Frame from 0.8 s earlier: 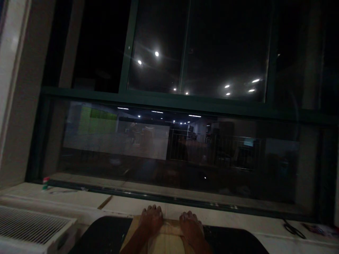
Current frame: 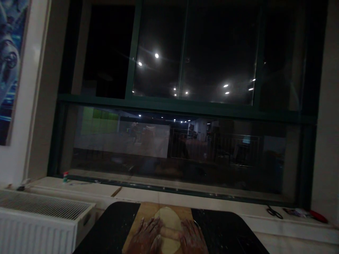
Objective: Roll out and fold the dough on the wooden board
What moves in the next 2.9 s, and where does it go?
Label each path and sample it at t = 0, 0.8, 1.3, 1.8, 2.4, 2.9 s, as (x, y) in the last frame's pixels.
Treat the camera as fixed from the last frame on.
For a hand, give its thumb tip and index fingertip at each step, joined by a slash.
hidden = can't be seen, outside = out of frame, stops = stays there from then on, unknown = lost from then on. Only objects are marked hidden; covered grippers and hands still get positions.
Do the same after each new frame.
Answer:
wooden rolling pin: (170, 233) (171, 223) (171, 217) (167, 236) (170, 221) (171, 216)

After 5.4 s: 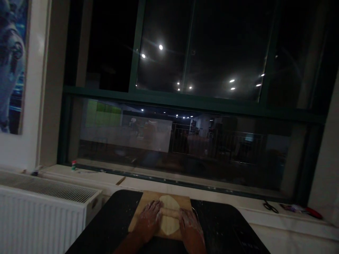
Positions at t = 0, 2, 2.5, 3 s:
wooden rolling pin: (169, 213) (166, 220) (170, 209) (171, 209)
left hand: (158, 214)/(162, 205) (151, 220)/(159, 209) (165, 197)/(169, 192) (166, 194)/(171, 191)

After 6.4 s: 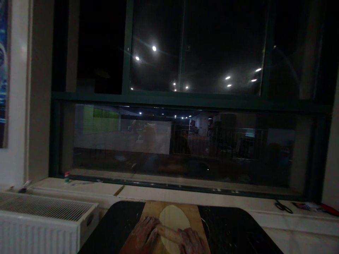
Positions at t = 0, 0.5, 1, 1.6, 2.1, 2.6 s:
wooden rolling pin: (169, 234) (174, 222) (176, 218) (171, 237) (179, 229) (176, 223)
left hand: (155, 231)/(159, 224) (166, 207)/(169, 201) (166, 205)/(169, 196) (158, 235)/(163, 221) (162, 233)/(171, 224) (161, 219)/(164, 210)
right hand: (183, 238)/(178, 230) (189, 213)/(186, 207) unknown

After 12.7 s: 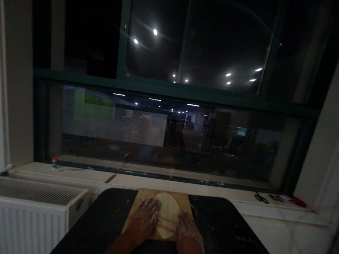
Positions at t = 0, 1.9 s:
wooden rolling pin: (166, 224) (168, 213)
left hand: (156, 214)/(162, 205) (157, 202)/(159, 193)
right hand: (179, 227)/(176, 218) (179, 200)/(176, 195)

